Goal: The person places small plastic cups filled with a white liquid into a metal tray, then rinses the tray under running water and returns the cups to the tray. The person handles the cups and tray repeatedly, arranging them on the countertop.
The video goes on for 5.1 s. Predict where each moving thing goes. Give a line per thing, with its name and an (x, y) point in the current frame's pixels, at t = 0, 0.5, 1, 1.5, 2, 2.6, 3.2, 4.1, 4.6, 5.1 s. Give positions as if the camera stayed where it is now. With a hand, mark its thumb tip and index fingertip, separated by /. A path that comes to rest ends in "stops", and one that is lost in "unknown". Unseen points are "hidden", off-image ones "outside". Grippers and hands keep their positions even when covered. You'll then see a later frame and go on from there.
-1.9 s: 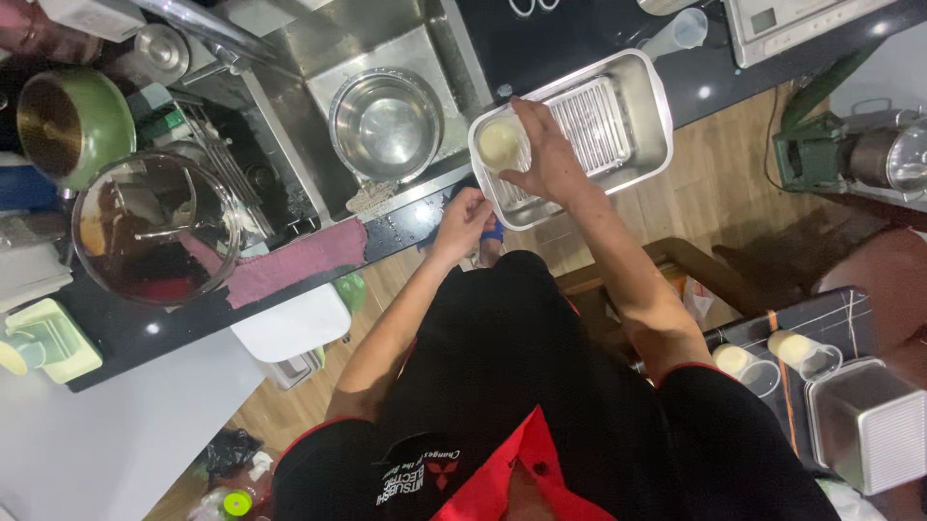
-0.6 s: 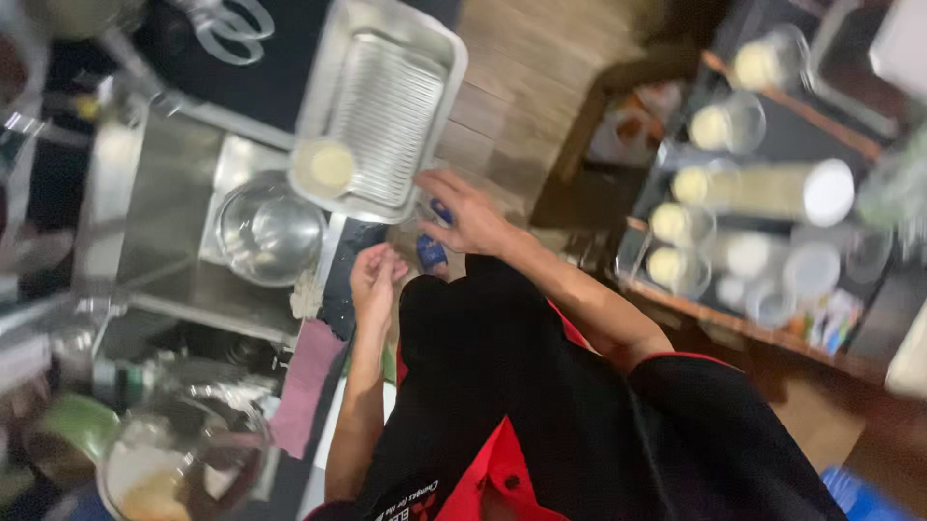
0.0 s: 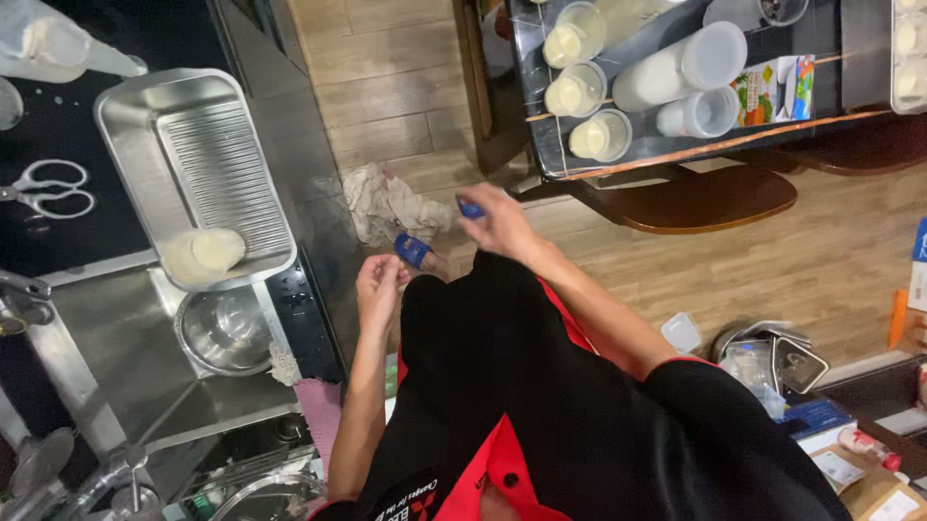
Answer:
plastic cup of white liquid: (600, 137) (600, 137) (608, 139) (609, 141) (587, 121) (396, 106) (183, 171) (194, 180) (184, 184) (184, 184)
plastic cup of white liquid: (575, 91) (575, 91) (581, 93) (578, 96) (534, 105) (332, 159) (232, 240) (247, 228) (250, 230) (254, 232)
left hand: (393, 260)/(396, 261) (518, 189)/(502, 161) (597, 117)/(563, 61) (595, 117)/(571, 59) (553, 126)/(516, 74) (362, 173)/(274, 156) (250, 247)/(161, 252) (276, 230)/(193, 247) (283, 228)/(197, 249) (286, 228)/(196, 247)
right hand: (461, 224)/(460, 193) (578, 162)/(633, 104) (599, 162)/(638, 107) (602, 159)/(640, 105) (584, 145)/(604, 77) (409, 140)/(368, 63) (206, 200)/(99, 144) (219, 198)/(133, 166) (209, 192)/(175, 159) (234, 210)/(236, 208)

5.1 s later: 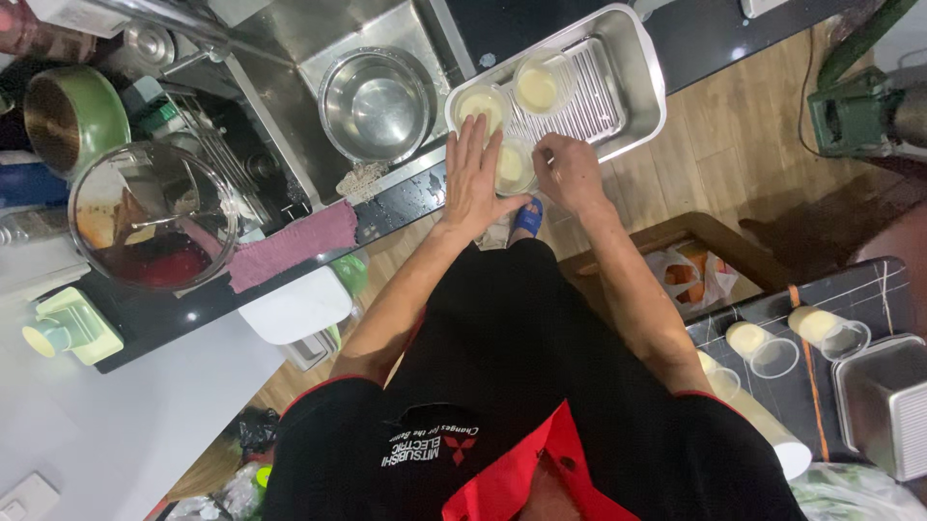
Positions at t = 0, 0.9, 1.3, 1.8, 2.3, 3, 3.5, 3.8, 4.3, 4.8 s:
plastic cup of white liquid: (716, 375) (716, 375) (716, 375) (716, 375) (716, 375) (716, 381) (722, 381) (744, 358) (760, 235) (695, 114)
plastic cup of white liquid: (762, 349) (762, 349) (762, 349) (762, 349) (762, 349) (771, 360) (784, 351) (787, 310) (719, 202) (603, 145)
left hand: (528, 202)/(498, 127) (506, 206)/(485, 153) (503, 211)/(489, 161) (571, 266)/(594, 236) (657, 324)/(686, 307) (745, 361)/(817, 355) (760, 354)/(827, 346) (760, 323)/(828, 290) (704, 238)/(733, 162) (606, 181)/(598, 103)
right hand: (537, 152)/(538, 152) (533, 161)/(535, 160) (570, 161)/(578, 151) (654, 252)/(665, 249) (727, 383)/(769, 410) (707, 374)/(747, 410) (710, 375)/(753, 407) (727, 358)/(785, 377) (734, 254)/(818, 241) (668, 144)/(754, 97)

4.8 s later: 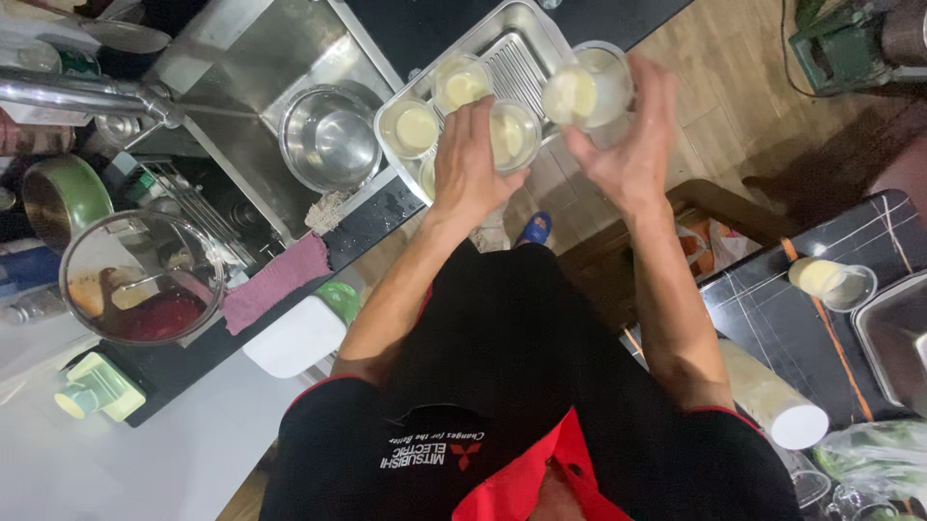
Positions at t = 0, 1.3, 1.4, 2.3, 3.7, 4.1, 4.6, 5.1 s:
plastic cup of white liquid: (588, 88) (520, 55) (519, 54) (513, 47) stops
left hand: (523, 170)/(489, 98) (510, 165)/(482, 101) (511, 165)/(482, 101) (513, 174)/(479, 100) (478, 157)/(439, 102) (501, 187)/(485, 141) (601, 230)/(616, 189) (586, 228)/(591, 192)
right hand: (569, 123)/(632, 61) (519, 95)/(539, 23) (519, 94)/(539, 24) (517, 123)/(519, 123) (536, 126)/(539, 115) (672, 194)/(687, 184) (785, 288)/(828, 322) (810, 279)/(885, 291)

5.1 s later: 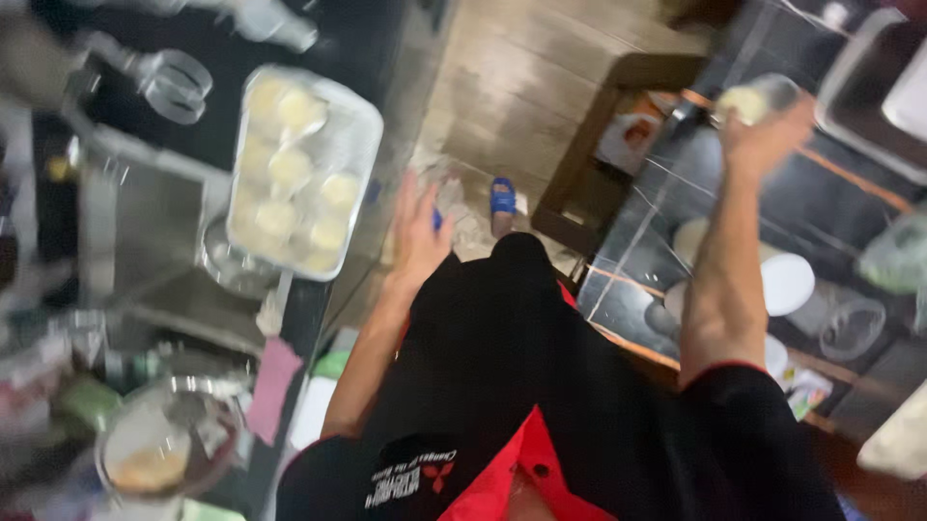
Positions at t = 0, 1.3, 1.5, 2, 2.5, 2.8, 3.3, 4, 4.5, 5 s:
rectangular metal tray: (304, 171) (304, 171) (304, 171) (304, 171) (304, 171) (304, 171) (304, 171) (312, 172) (326, 184) (361, 194)
plastic cup of white liquid: (756, 104) (303, 173) (258, 193) (242, 206) (233, 209) (219, 223) (202, 246) stops
left hand: (452, 216)/(434, 184) (398, 248)/(374, 221) (382, 255)/(358, 229) (364, 261)/(343, 237) (366, 253)/(343, 227) (368, 255)/(345, 226) (322, 270)/(286, 257) (272, 258)/(288, 255) (265, 254)/(285, 256) (268, 237)/(285, 240)
right hand: (734, 114)/(816, 82) (383, 150)/(350, 76) (346, 165)/(302, 93) (343, 173)/(295, 111) (358, 171)/(303, 102) (359, 183)/(310, 115) (358, 131)/(331, 80) (351, 71)/(356, 72) (387, 100)/(390, 106) (456, 145)/(452, 150)

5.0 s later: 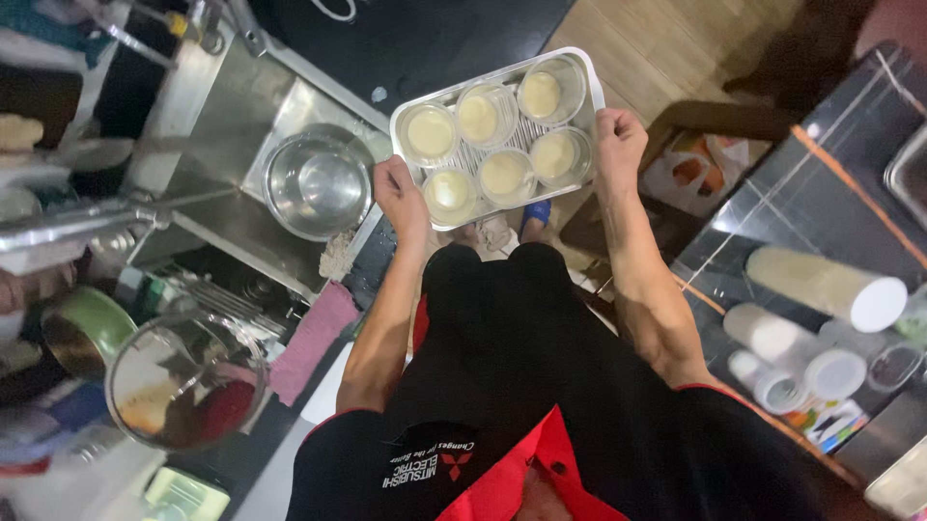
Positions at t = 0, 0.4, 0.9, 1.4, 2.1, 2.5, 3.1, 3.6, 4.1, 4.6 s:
rectangular metal tray: (498, 139) (535, 172) (586, 228) (630, 277) (653, 317) (662, 367) (707, 480) outside outside outside
left hand: (394, 158)/(405, 167) (431, 158)/(437, 170) (490, 191)/(493, 199) (547, 221)/(541, 235) (610, 246)/(601, 257) (652, 283)/(641, 287) (716, 388)/(699, 390) (771, 467)/(751, 464) (851, 507)/(829, 500) (921, 505)/(896, 495)
right hand: (603, 113)/(596, 118) (640, 179)/(631, 180) (679, 252)/(669, 254) (706, 316)/(699, 315) (684, 368)/(676, 364) (670, 426)/(665, 421) outside outside outside outside

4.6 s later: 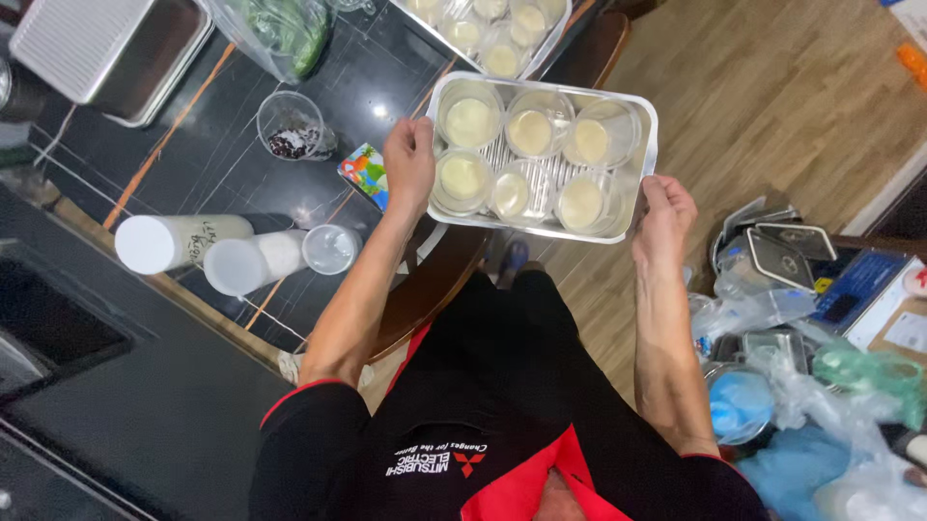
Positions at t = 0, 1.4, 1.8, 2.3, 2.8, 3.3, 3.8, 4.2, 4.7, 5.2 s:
rectangular metal tray: (540, 158) outside outside outside stops
plastic cup of white liquid: (536, 126) (536, 126) (536, 126) (536, 126) (536, 126) (536, 126) (536, 126) (536, 126) (536, 126) outside
plastic cup of white liquid: (516, 192) (516, 192) (516, 192) (516, 192) (516, 192) (516, 192) outside outside outside outside
left hand: (425, 120)/(431, 135) outside outside outside unknown
right hand: (653, 178)/(645, 179) (589, 44)/(583, 50) (565, 42)/(560, 48) (559, 39)/(555, 45) (557, 40)/(553, 48) (586, 48)/(581, 47) outside outside outside outside

